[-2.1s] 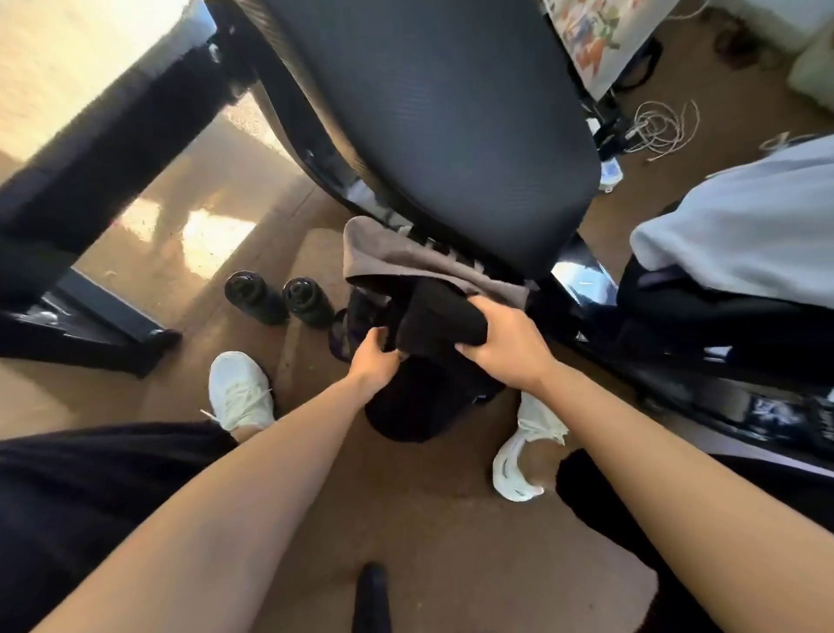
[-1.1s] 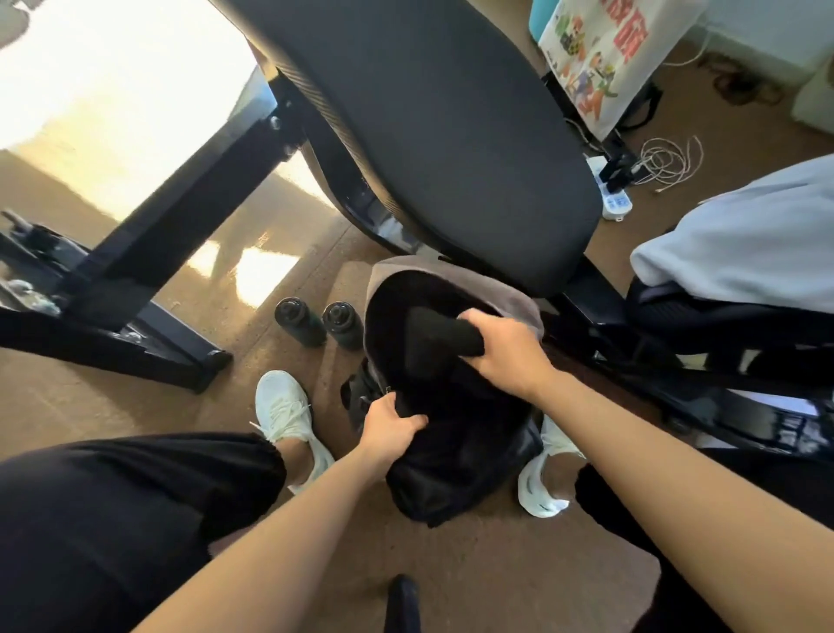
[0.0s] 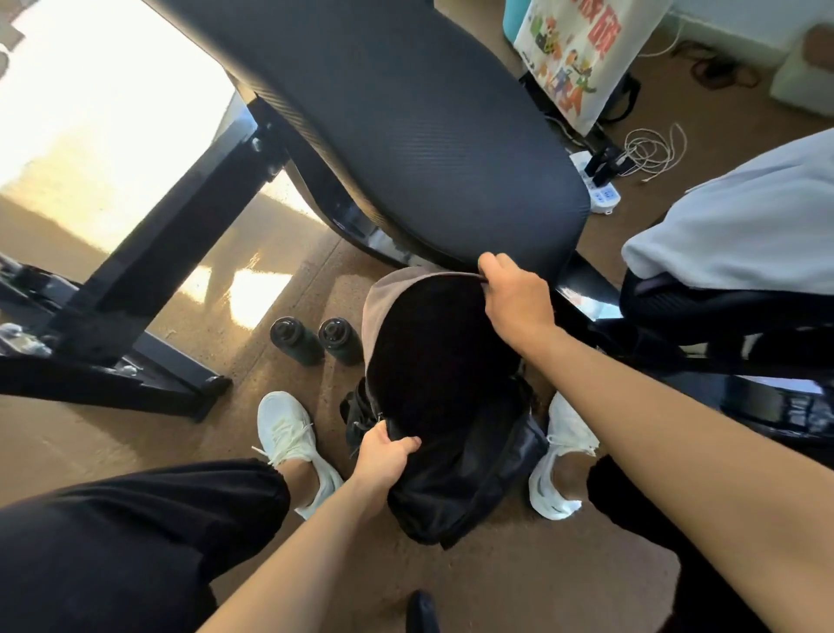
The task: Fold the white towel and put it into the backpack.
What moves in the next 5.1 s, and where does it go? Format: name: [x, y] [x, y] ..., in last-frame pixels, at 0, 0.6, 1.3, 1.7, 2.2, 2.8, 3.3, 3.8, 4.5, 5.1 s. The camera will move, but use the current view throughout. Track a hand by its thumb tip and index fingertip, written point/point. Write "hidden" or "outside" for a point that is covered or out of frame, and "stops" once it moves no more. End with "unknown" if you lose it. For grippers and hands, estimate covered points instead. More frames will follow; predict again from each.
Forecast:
gray and black backpack: [446, 398] [463, 344] [457, 377] stops
white towel: [756, 222] [756, 222] [756, 222] outside outside outside [541, 260] [523, 520] [445, 414] [461, 394]
left hand: [416, 444]/[413, 427] [425, 371]/[424, 377] [499, 376]/[487, 370] outside outside outside [570, 78]/[631, 131] [480, 445]/[489, 456] [320, 387]/[348, 397] [264, 416]/[277, 412]
right hand: [498, 289]/[490, 273] [563, 281]/[544, 265] [793, 334]/[796, 328] outside outside outside outside [507, 436]/[512, 449] [539, 441]/[563, 438] [685, 397]/[716, 437]

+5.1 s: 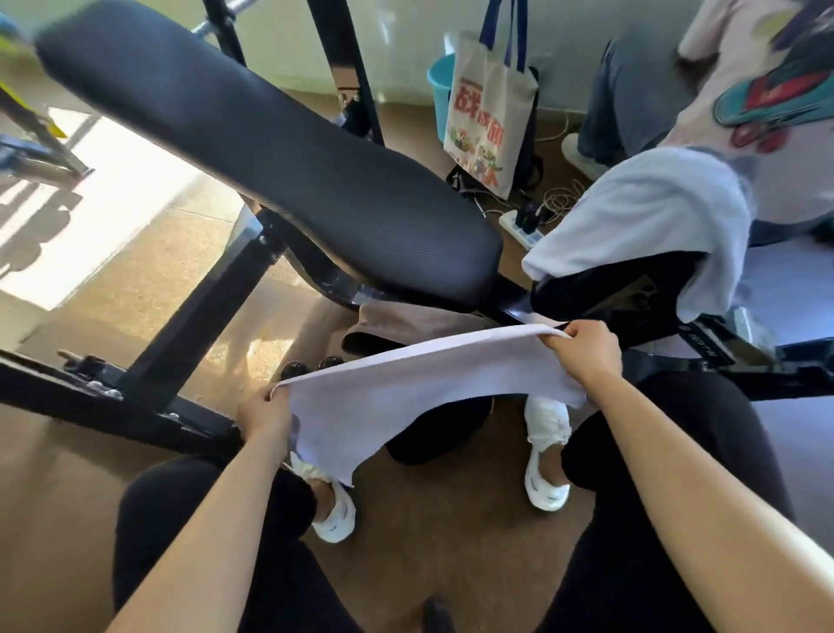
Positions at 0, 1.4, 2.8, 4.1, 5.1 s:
white towel: [424, 381] [416, 450] [469, 439] [477, 376] [490, 410]
left hand: [281, 392]/[289, 394] [398, 405]/[420, 407] [447, 428]/[449, 412] [375, 403]/[381, 399] [441, 443]/[446, 439]
right hand: [547, 335]/[566, 354] [409, 416]/[434, 433] [448, 370]/[441, 382] [547, 309]/[540, 327] [522, 329]/[513, 339]

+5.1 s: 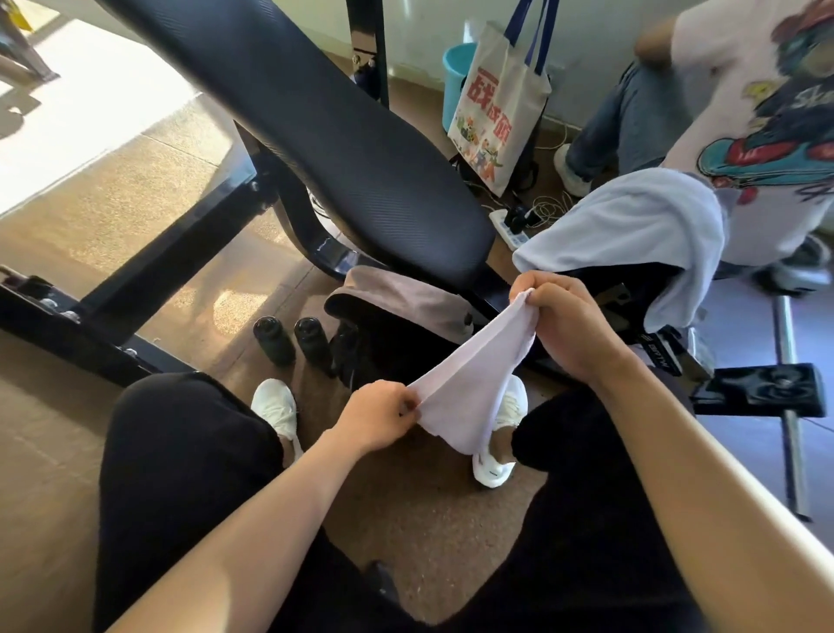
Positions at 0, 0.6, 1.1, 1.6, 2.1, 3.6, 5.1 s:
white towel: [476, 378] [404, 343] [413, 376] [421, 396] [417, 401] [434, 278] [419, 292]
left hand: [420, 407]/[424, 405] [305, 302]/[308, 296] [333, 330]/[336, 338] [415, 360]/[417, 362] [420, 362]/[428, 362] [350, 281]/[365, 286] [412, 262]/[398, 266]
right hand: [525, 302]/[517, 310] [516, 315]/[509, 319] [502, 326]/[500, 337] [429, 361]/[423, 374] [426, 381]/[414, 353] [509, 234]/[512, 241] [402, 261]/[400, 241]

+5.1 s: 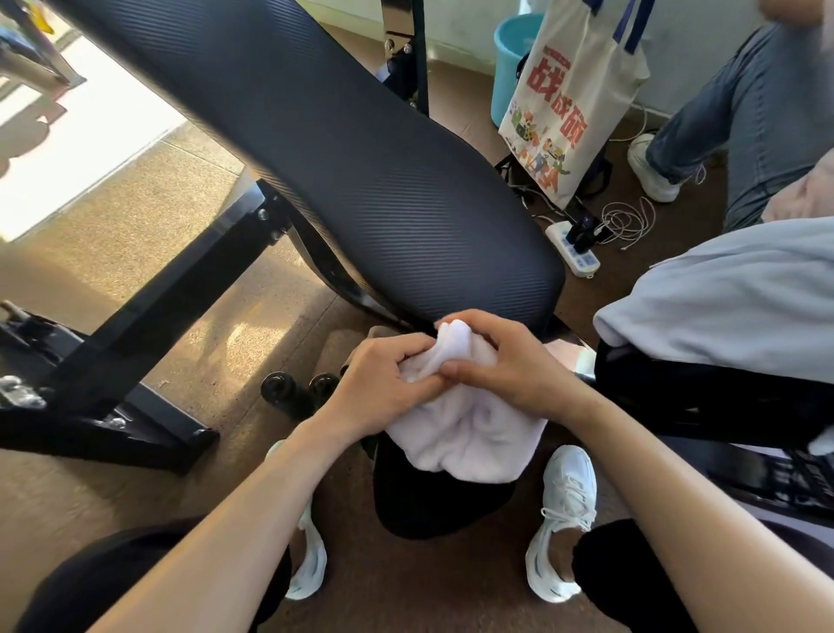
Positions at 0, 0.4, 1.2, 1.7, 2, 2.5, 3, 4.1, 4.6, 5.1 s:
gray and black backpack: [430, 470] [430, 470] [430, 470] [430, 470] [430, 470] [430, 470] [430, 470] [430, 470] [444, 447] [437, 433]
white towel: [467, 418] [480, 380] [476, 411] [450, 342] [455, 356] [474, 372] [475, 337] [456, 356] [404, 371] [389, 420]
left hand: [458, 371]/[435, 370] [446, 363]/[430, 326] [458, 381]/[452, 337] [334, 297]/[329, 338] [368, 303]/[370, 331] [435, 316]/[464, 333] [428, 310]/[419, 303] [437, 341]/[431, 304] [429, 377]/[413, 315] [416, 429]/[417, 359]
right hand: [442, 368]/[440, 331] [484, 314]/[489, 322] [463, 339]/[473, 342] [546, 299]/[552, 275] [528, 299]/[534, 280] [456, 309]/[464, 300] [504, 293]/[484, 278] [469, 331]/[472, 325] [448, 405]/[469, 346] [497, 356]/[500, 365]

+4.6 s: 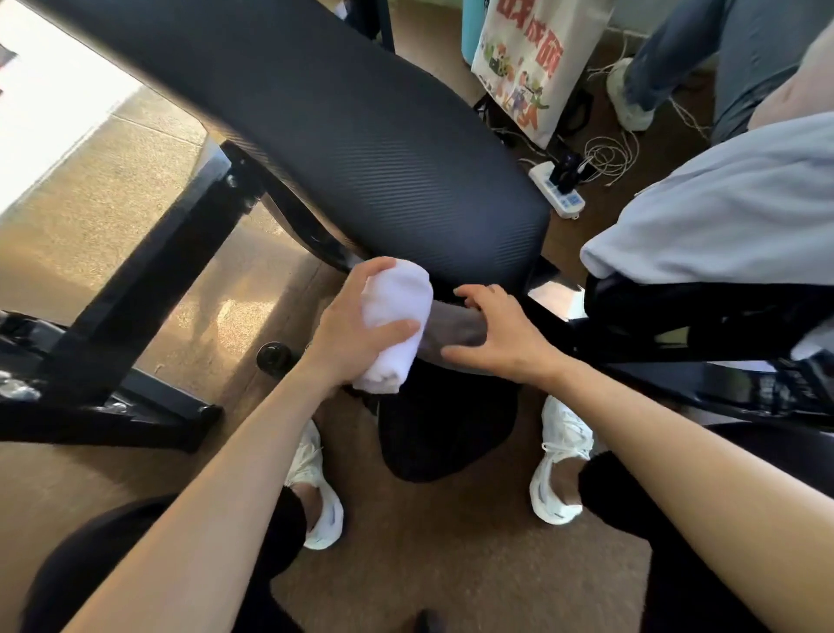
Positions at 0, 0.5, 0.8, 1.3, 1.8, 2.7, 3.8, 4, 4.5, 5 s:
gray and black backpack: [440, 389] [429, 380] [442, 359] [463, 338] [454, 322] [451, 318] [475, 408] [480, 403] [516, 377] [483, 362]
white towel: [394, 320] [383, 369] [422, 415] [438, 351] [446, 353] [437, 357] [435, 397] [443, 394] [444, 372] [448, 367]
left hand: [418, 322]/[397, 263] [411, 374]/[405, 307] [433, 428]/[442, 366] [441, 369]/[452, 350] [446, 365]/[441, 345] [447, 371]/[446, 350] [450, 400]/[426, 380] [455, 409]/[426, 379] [436, 389]/[434, 373] [448, 386]/[452, 352]
right hand: [442, 350]/[457, 292] [486, 300]/[490, 308] [489, 290]/[490, 302] [496, 276]/[497, 287] [498, 267]/[503, 280] [501, 267]/[505, 279] [491, 353]/[497, 317] [465, 320]/[493, 333] [464, 269]/[514, 295] [481, 287]/[520, 306]

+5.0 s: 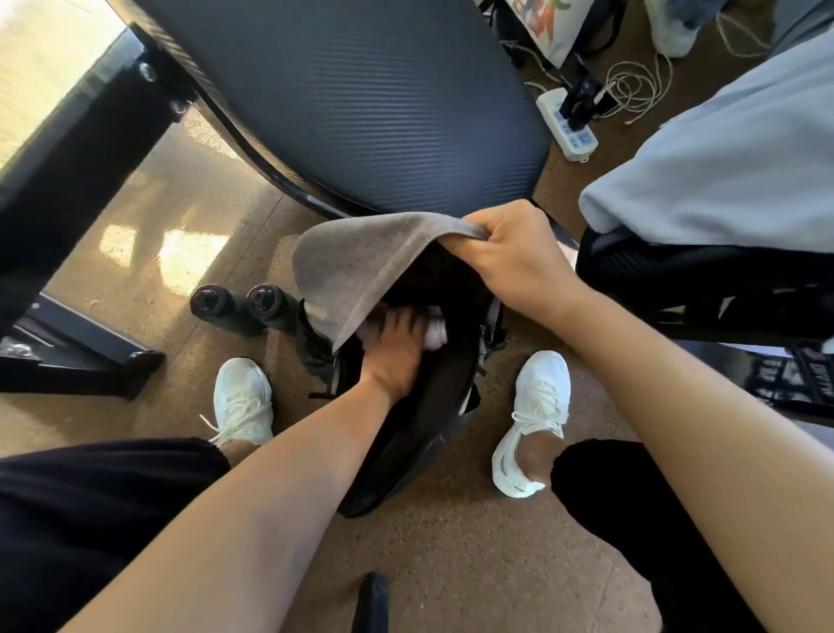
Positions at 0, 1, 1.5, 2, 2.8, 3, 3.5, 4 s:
gray and black backpack: [397, 346] [391, 379] [411, 390] [449, 404] stops
white towel: [736, 170] [736, 170] [736, 170] [734, 154] [722, 126] [643, 133] [478, 163] [389, 287]
left hand: [409, 349]/[418, 310] [357, 319]/[380, 263] [514, 305]/[509, 270] outside outside outside outside unknown
right hand: [438, 232]/[487, 261] [447, 325]/[442, 274] [832, 255]/[830, 273] outside outside outside outside [602, 329]/[617, 312]

